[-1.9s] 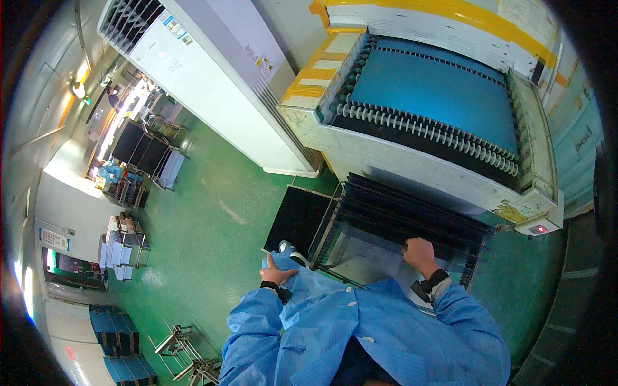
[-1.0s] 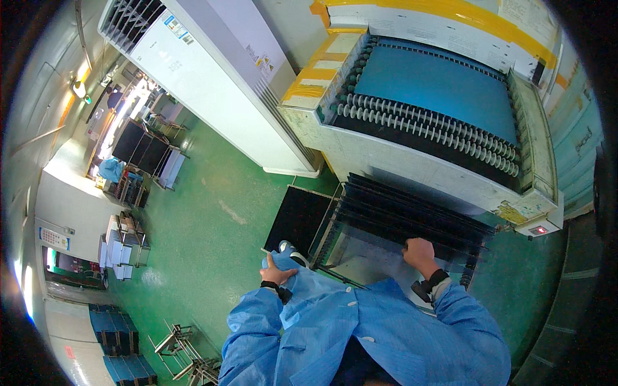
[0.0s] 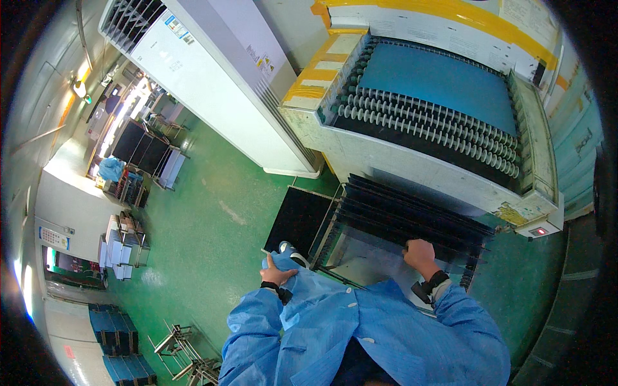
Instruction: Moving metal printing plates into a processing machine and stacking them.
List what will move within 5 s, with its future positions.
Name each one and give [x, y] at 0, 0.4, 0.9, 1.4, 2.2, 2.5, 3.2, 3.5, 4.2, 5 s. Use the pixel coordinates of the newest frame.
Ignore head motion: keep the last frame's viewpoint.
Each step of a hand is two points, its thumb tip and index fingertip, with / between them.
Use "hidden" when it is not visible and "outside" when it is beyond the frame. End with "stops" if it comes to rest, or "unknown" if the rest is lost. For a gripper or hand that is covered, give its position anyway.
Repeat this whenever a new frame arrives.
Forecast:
blue metal printing plate: [396, 251] [396, 250] [396, 251] [396, 255] [408, 212] [415, 181] [427, 137] [432, 127] [420, 124] [420, 124]
right hand: [405, 253]/[409, 251] [405, 252]/[409, 250] [405, 252]/[410, 250] [404, 255]/[408, 252] [470, 206]/[470, 199] [456, 199]/[456, 190] [442, 169]/[437, 175] [442, 159]/[432, 169] [429, 179]/[421, 185] [403, 248]/[404, 237]

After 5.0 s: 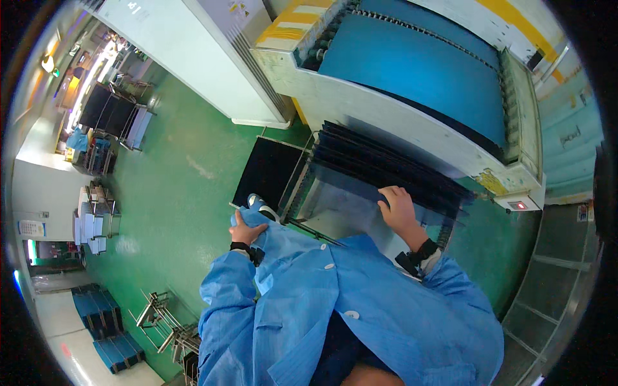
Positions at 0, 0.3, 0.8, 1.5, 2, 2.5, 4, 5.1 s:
right hand: [381, 203]/[382, 191] [379, 204]/[380, 193] [383, 207]/[387, 200] stops

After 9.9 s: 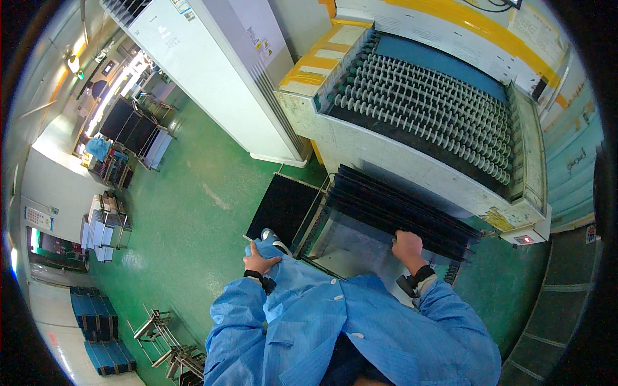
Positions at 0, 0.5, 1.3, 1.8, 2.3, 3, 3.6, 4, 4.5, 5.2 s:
blue metal printing plate: [387, 234] [387, 233] [387, 233] [387, 233] [387, 232] [390, 238] [407, 175] [430, 111] [440, 86] [429, 75]
left hand: [279, 262]/[249, 242] [279, 261]/[249, 242] [279, 262]/[249, 242] [279, 261]/[249, 241] [279, 261]/[250, 242] [274, 255]/[268, 258] [276, 281]/[256, 253] [279, 286]/[257, 257] [282, 281]/[254, 252] [279, 280]/[249, 254]
right hand: [395, 242]/[399, 241] [395, 242]/[399, 240] [395, 242]/[399, 240] [395, 242]/[399, 240] [396, 239]/[400, 237] [398, 241]/[400, 236] [460, 198]/[460, 192] [472, 144]/[472, 140] [458, 111]/[454, 110] [423, 109]/[427, 99]

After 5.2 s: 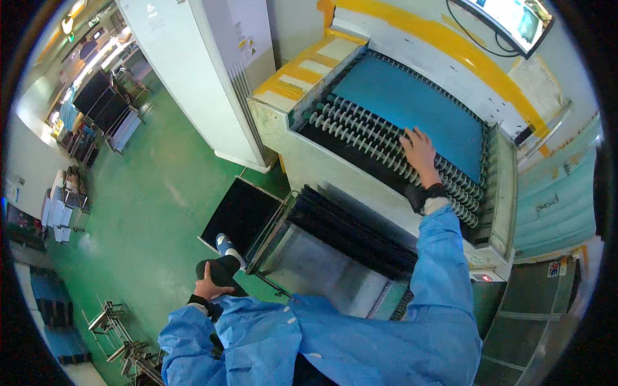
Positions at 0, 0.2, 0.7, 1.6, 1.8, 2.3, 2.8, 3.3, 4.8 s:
blue metal printing plate: [417, 109] [422, 109] [432, 104] stops
blue metal printing plate: hidden hidden hidden [324, 278] [325, 281] [363, 292] [408, 207] [408, 189] [391, 190]
right hand: [402, 141]/[408, 131] [408, 135]/[414, 125] [404, 151]/[406, 143] [350, 259]/[354, 254] [355, 260]/[358, 250] [428, 228]/[429, 221] [422, 209]/[422, 205] [416, 200]/[405, 201] [350, 259]/[353, 248]

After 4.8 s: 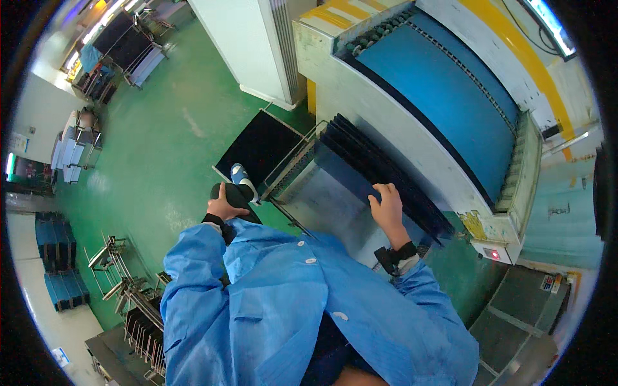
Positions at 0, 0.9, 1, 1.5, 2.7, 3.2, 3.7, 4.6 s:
right hand: [372, 197]/[377, 187] [379, 204]/[386, 200] stops

